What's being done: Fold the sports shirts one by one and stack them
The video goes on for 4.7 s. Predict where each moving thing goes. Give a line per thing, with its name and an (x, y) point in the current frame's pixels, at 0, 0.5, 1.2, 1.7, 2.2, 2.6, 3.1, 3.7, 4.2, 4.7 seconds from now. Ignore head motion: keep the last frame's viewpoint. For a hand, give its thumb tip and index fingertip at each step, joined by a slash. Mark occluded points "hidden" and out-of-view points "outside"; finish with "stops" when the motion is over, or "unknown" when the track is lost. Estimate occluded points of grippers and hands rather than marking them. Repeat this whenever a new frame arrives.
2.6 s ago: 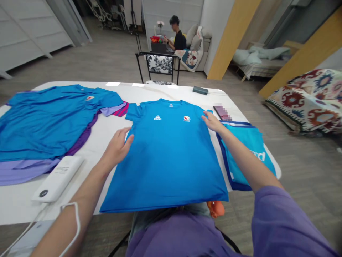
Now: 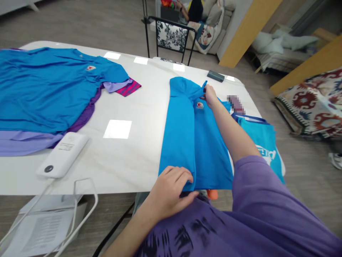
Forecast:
blue sports shirt: (193, 137) (196, 138) (185, 131) (186, 135) (192, 134) (181, 128) (174, 130) (176, 130) (181, 135) (183, 146)
left hand: (193, 189)/(191, 183) (186, 175)/(185, 155) (171, 166)/(172, 147) (221, 194)/(221, 178) (216, 183)/(220, 180) (185, 176)/(191, 176) (168, 170)/(170, 163) (171, 172)/(177, 154) (181, 189)/(176, 163) (154, 194)/(168, 188)
right hand: (201, 81)/(200, 86) (185, 96)/(184, 91) (171, 81)/(173, 77) (216, 106)/(224, 103) unknown

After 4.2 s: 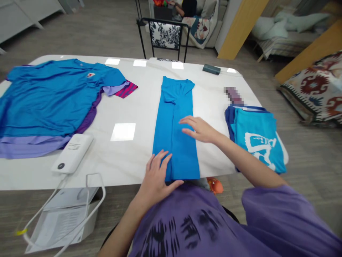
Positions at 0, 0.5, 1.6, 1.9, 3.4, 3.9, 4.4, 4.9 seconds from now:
blue sports shirt: (175, 128) (178, 137) (178, 123) (178, 125) (263, 144) (261, 135) stops
blue sports shirt: (53, 96) (53, 96) (53, 96) (53, 96) (53, 96) (53, 96) (53, 97) (61, 102)
left hand: (179, 179)/(173, 155) (154, 186)/(167, 179) (165, 97)/(161, 94) (167, 104)/(159, 101) (265, 147)/(265, 131) (227, 141)/(221, 124) (69, 129)/(70, 127) (69, 131)/(68, 129)
right hand: (183, 131)/(179, 124) (201, 179)/(192, 174) (190, 98)/(192, 96) (188, 106)/(194, 103) (271, 133)/(275, 119) unknown

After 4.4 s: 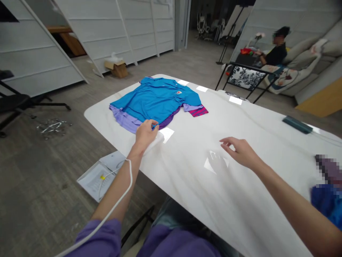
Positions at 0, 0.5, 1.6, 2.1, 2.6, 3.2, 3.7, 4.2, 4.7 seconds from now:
blue sports shirt: (154, 99) (153, 103) (157, 99) (171, 98) (213, 149) (233, 158) (239, 167) (235, 173) (217, 170)
left hand: (157, 126)/(158, 124) (153, 126)/(152, 123) (156, 116)/(155, 115) (165, 119)/(167, 115) (300, 256)/(299, 240) (176, 179)/(177, 170) (172, 178)/(171, 172) (186, 167)/(189, 161) (203, 117)/(198, 112)
right hand: (223, 145)/(220, 142) (198, 106)/(197, 104) (205, 99)/(209, 101) unknown

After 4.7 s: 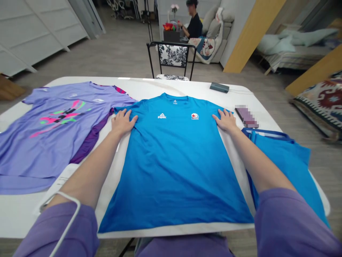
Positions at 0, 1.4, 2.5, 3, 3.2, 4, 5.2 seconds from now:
blue sports shirt: (175, 161) (177, 154) (170, 161) (167, 163) (166, 164) (189, 155) (194, 156)
left hand: (137, 116)/(132, 111) (127, 147)/(126, 148) (108, 224)/(105, 225) (109, 223)/(109, 223) (109, 224)/(108, 225) (186, 237)/(182, 228) (181, 204)/(180, 181)
right hand: (213, 115)/(219, 110) (203, 116)/(206, 111) (132, 118)/(138, 116) (120, 122)/(127, 122) (118, 119)/(126, 114) (183, 98)/(186, 98) (180, 130)/(179, 120)

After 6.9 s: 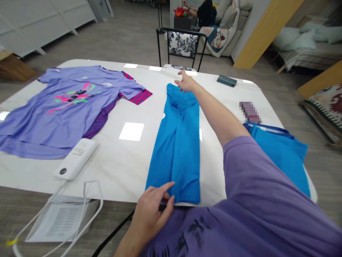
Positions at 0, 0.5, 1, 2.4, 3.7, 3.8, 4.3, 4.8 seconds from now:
blue sports shirt: (177, 143) (180, 143) (179, 142) (178, 145) (180, 187) (182, 174) (180, 142) (179, 140)
left hand: (170, 196)/(174, 186) (177, 187)/(181, 169) (177, 191)/(181, 170) (178, 193)/(180, 172) outside (154, 226)/(162, 213) (171, 121)/(168, 110) (167, 118)/(157, 114)
right hand: (176, 80)/(179, 76) (176, 107)/(178, 103) (180, 97)/(181, 92) (174, 113)/(174, 110) outside (223, 224)/(213, 210) (188, 121)/(190, 110) (193, 121)/(201, 118)

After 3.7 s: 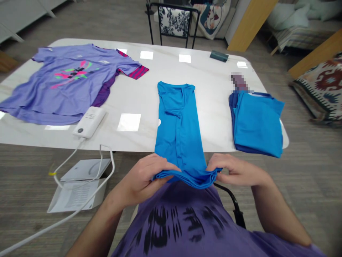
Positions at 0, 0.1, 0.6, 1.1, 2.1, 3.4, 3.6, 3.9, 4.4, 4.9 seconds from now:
blue sports shirt: (180, 134) (181, 124) (178, 114) (177, 114) (290, 71) (241, 101) stops
lavender shirt with neon print: (64, 81) (64, 81) (64, 81) (64, 81) (64, 81) (64, 81) (64, 81) (64, 80) (69, 78) (97, 73)
left hand: (169, 172)/(178, 169) (165, 128)/(169, 127) (169, 87)/(166, 79) (165, 89)/(156, 87) outside/(305, 8) (136, 99)/(132, 95) (82, 100)/(86, 102) (85, 112)/(83, 113) (50, 95)/(53, 98) (100, 73)/(101, 74)
right hand: (214, 174)/(207, 175) (212, 133)/(205, 131) (184, 88)/(186, 79) (188, 90)/(196, 89) outside unknown

